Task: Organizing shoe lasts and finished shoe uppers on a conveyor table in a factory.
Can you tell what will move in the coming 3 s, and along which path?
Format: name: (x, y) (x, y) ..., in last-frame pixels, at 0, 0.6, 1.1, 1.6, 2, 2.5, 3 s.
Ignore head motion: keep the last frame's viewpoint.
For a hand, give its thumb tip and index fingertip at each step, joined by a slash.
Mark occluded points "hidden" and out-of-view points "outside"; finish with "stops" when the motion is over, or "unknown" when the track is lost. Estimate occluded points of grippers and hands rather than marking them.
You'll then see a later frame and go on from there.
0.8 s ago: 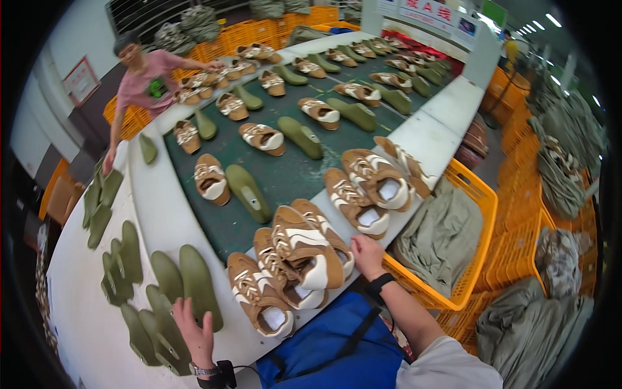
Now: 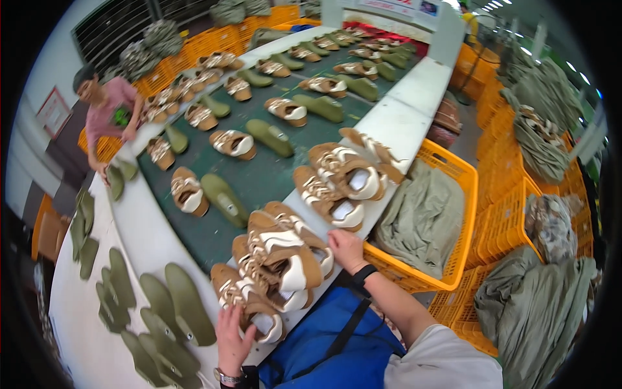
left hand: (251, 330)/(237, 309) (192, 311)/(180, 310) (192, 311)/(181, 312) (208, 318)/(184, 306) (197, 303)/(189, 296) (190, 306)/(183, 299) (173, 309)/(161, 302)

